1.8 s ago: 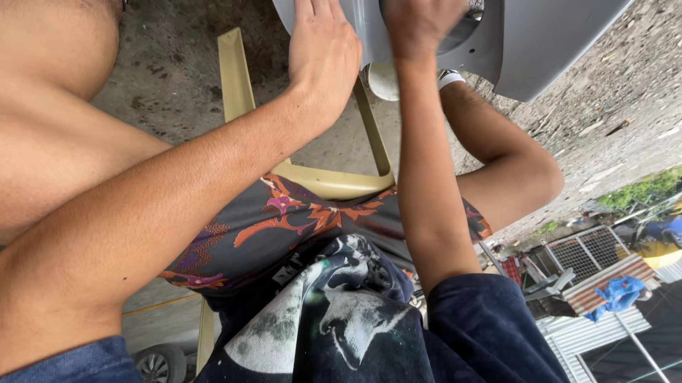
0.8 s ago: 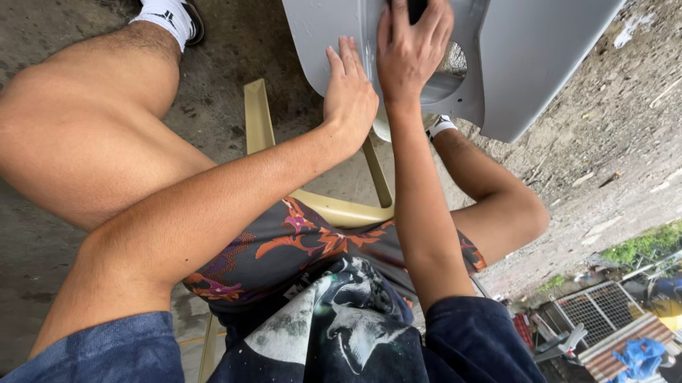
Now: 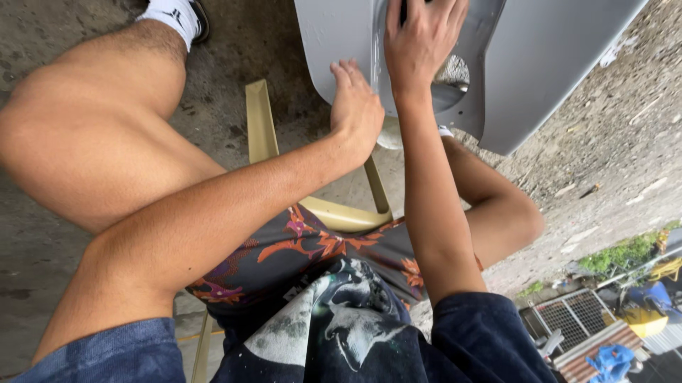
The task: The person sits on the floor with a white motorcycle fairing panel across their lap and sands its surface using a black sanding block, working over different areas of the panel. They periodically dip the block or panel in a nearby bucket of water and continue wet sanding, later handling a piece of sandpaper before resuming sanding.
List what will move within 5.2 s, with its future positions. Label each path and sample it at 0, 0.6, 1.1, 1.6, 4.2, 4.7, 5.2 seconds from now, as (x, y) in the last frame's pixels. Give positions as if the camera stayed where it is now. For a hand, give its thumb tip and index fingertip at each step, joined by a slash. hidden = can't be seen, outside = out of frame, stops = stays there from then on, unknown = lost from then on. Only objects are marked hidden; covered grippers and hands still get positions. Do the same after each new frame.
black sanding block: (410, 9) outside outside outside outside outside outside
left hand: (360, 111)/(358, 78) outside outside (343, 7)/outside outside outside outside

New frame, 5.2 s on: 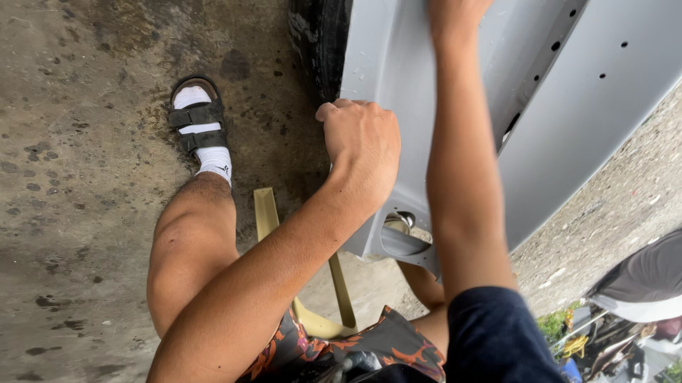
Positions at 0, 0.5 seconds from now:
black sanding block: (418, 106) (444, 34)
left hand: (363, 161)/(357, 142) (358, 141)/(346, 131)

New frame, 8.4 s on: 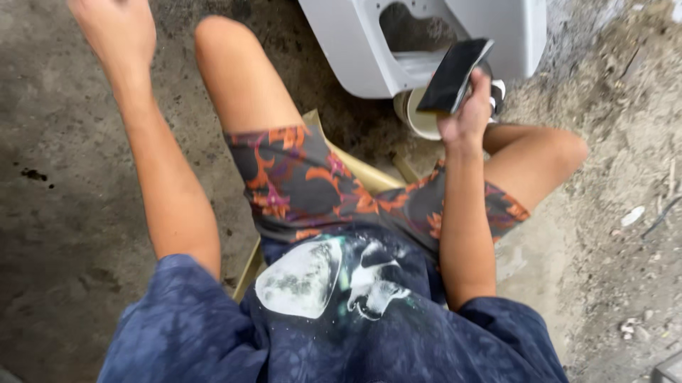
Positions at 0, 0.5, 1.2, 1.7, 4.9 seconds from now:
black sanding block: (454, 77) (411, 65) (396, 98) (385, 68) outside
beige plastic chair: (364, 176) (354, 175) (324, 158) (272, 91) (291, 79)
left hand: (134, 21)/(143, 29) (261, 203)/(274, 200) (242, 141)/(254, 147) (182, 35)/(192, 48) outside
right hand: (476, 69)/(459, 59) (428, 55)/(411, 51) (408, 92)/(399, 83) (403, 66)/(390, 55) (386, 43)/(392, 32)

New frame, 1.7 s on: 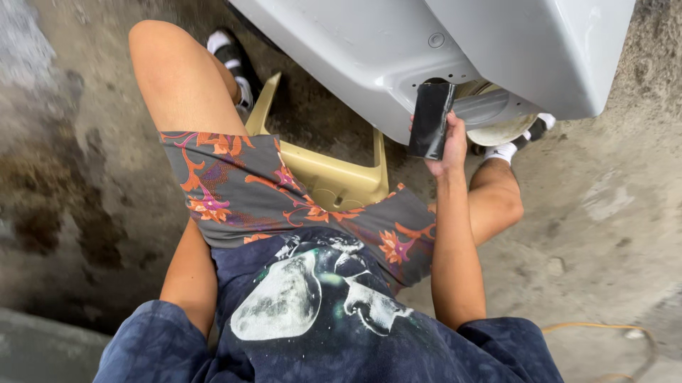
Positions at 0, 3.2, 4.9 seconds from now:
black sanding block: (430, 119) (249, 8) hidden
beige plastic chair: (332, 179) (348, 176) (348, 176)
left hand: (243, 144)/(253, 148) (267, 8)/(219, 2) unknown
right hand: (449, 115)/(432, 103) (427, 117)/(431, 99) (468, 135)/(470, 124)

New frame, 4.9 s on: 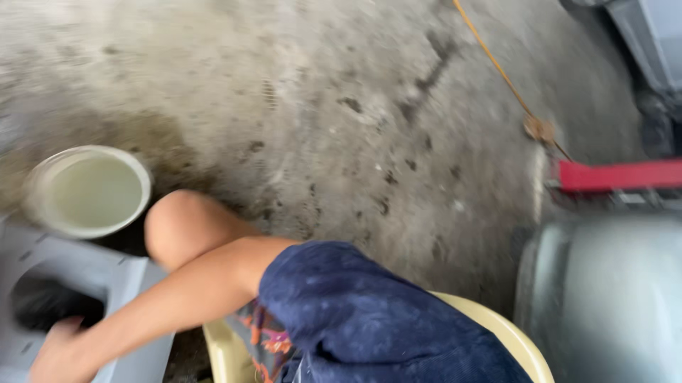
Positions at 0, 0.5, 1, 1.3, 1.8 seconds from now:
right hand: (83, 357)/(71, 358) (89, 353)/(72, 355) (95, 336)/(80, 338) (117, 331)/(103, 333) (102, 328)/(91, 327)

